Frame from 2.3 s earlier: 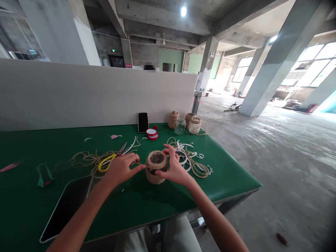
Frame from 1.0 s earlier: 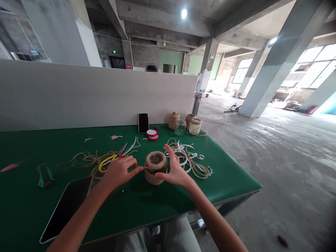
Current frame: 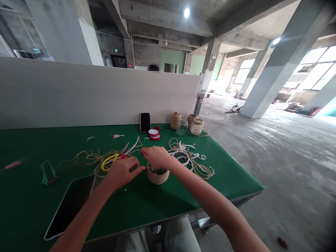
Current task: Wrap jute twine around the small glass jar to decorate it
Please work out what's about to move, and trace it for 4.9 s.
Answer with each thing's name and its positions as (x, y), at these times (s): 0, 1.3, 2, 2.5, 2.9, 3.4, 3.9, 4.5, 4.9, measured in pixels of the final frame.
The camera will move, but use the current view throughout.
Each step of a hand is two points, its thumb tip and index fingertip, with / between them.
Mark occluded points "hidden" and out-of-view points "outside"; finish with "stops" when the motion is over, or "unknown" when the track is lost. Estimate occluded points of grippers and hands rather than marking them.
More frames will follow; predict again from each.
twine-wrapped glass jar: (158, 173) (158, 166) (163, 168) (171, 170) (171, 170) (170, 170) stops
left hand: (144, 167)/(137, 169) (143, 165)/(140, 166) (138, 167)/(132, 172) (132, 166)/(128, 171) (128, 168)/(125, 171) (128, 169)/(125, 172) (128, 168)/(126, 172) (131, 168)/(130, 169) (135, 165)/(132, 168)
right hand: (146, 155)/(143, 155) (152, 178)/(167, 148) (166, 177)/(169, 148) (178, 178)/(178, 149) (171, 184)/(182, 147) (174, 175)/(181, 149) (166, 176)/(181, 148) (165, 179)/(180, 149) (172, 177)/(177, 149)

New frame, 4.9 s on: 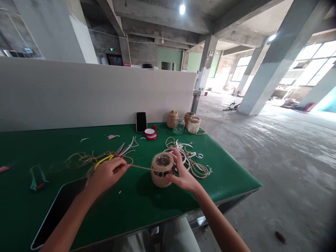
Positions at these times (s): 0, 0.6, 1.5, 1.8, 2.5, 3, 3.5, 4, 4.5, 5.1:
right hand: (166, 177)/(171, 149) (166, 175)/(170, 147) (162, 177)/(171, 149) (161, 172)/(171, 148) (165, 169)/(170, 150) (165, 170)/(172, 150) (166, 170)/(171, 151) (162, 177)/(172, 156) (156, 178)/(177, 151) (158, 182)/(172, 148)

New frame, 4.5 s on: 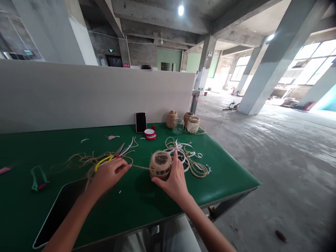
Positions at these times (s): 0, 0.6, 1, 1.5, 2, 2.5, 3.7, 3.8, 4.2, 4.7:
twine-wrapped glass jar: (160, 167) (159, 166) (158, 166) (156, 166) (153, 168) (152, 170) (152, 170) (152, 170) (152, 173) (152, 173)
left hand: (130, 166)/(126, 170) (131, 167)/(127, 170) (131, 165)/(127, 168) (133, 163)/(129, 167) (136, 164)/(130, 167) (138, 168)/(132, 169) stops
right hand: (155, 178)/(176, 151) (158, 181)/(172, 148) (157, 180)/(169, 149) (152, 183)/(170, 148) (152, 184)/(164, 148) (153, 182)/(164, 145) (148, 189)/(164, 149) (149, 187)/(163, 150) (154, 189)/(162, 151) (157, 188)/(160, 152)

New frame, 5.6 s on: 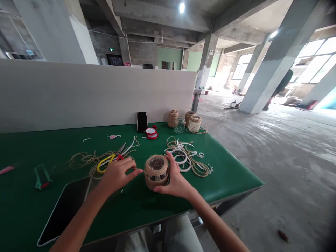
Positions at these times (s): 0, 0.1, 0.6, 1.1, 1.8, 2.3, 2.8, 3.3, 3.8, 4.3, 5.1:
twine-wrapped glass jar: (156, 172) (156, 172) (158, 172) (159, 171) (158, 171) (158, 171) (158, 171) (157, 170) (158, 179) stops
jute twine strand: (143, 172) (143, 171) (145, 172) (145, 173) (146, 173) (146, 173) (147, 173) (147, 173) (152, 183) (151, 186) (143, 186)
left hand: (141, 170)/(134, 170) (141, 169)/(134, 170) (144, 171)/(137, 170) (143, 171)/(136, 171) (143, 171)/(137, 172) (144, 171)/(137, 172) (146, 171)/(139, 172) (146, 171)/(140, 171) (151, 182)/(142, 184) (152, 185)/(143, 187) (131, 183)/(132, 187)
right hand: (156, 192)/(167, 152) (155, 190)/(168, 152) (160, 187)/(169, 151) (162, 186)/(167, 151) (162, 185)/(165, 151) (159, 185)/(168, 150) (158, 185)/(168, 150) (156, 187)/(168, 149) (162, 190)/(166, 153) (154, 197)/(174, 162) (154, 197)/(167, 167)

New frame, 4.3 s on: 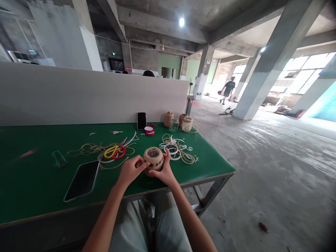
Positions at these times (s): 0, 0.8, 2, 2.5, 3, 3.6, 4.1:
jute twine strand: (148, 165) (142, 163) (143, 166) (143, 166) (137, 163) (138, 161) (139, 161)
left hand: (149, 163)/(142, 166) (134, 160)/(134, 164) (136, 169)/(137, 167) (137, 167)/(138, 167) (136, 162)/(137, 165) (138, 160)/(138, 162) (139, 161)/(138, 163)
right hand: (150, 173)/(167, 149) (150, 172)/(161, 153) (149, 176)/(164, 150) (150, 175)/(163, 150) (145, 179)/(162, 150) (147, 176)/(161, 150) (147, 176)/(161, 150)

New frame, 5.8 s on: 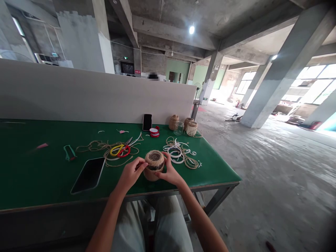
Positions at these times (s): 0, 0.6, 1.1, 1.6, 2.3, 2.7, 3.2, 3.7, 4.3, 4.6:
right hand: (156, 174)/(162, 153) (155, 173)/(164, 151) (152, 174)/(164, 151) (152, 174)/(166, 151) (160, 171)/(173, 155) (150, 174)/(168, 155) (151, 174)/(169, 154) (151, 175)/(169, 155) (152, 175)/(168, 156) (152, 176)/(165, 156)

